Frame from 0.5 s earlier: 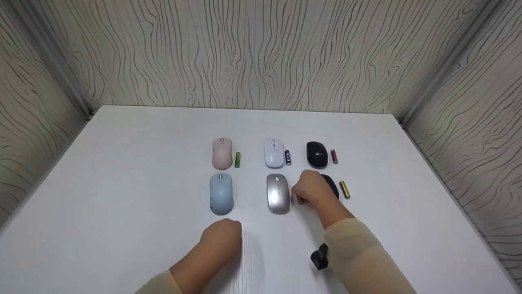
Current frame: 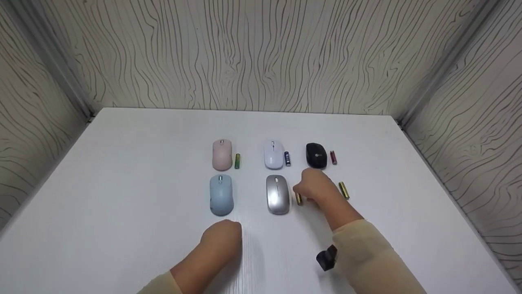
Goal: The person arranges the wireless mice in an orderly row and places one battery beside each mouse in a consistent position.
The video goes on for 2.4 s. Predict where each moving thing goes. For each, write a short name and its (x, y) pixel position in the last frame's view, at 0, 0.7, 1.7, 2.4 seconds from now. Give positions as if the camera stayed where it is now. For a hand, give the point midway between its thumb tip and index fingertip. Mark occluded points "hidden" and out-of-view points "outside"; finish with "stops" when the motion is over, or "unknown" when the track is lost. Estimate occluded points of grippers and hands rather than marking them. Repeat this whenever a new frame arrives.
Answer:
left hand: (239, 249) (250, 235) (259, 198) unknown

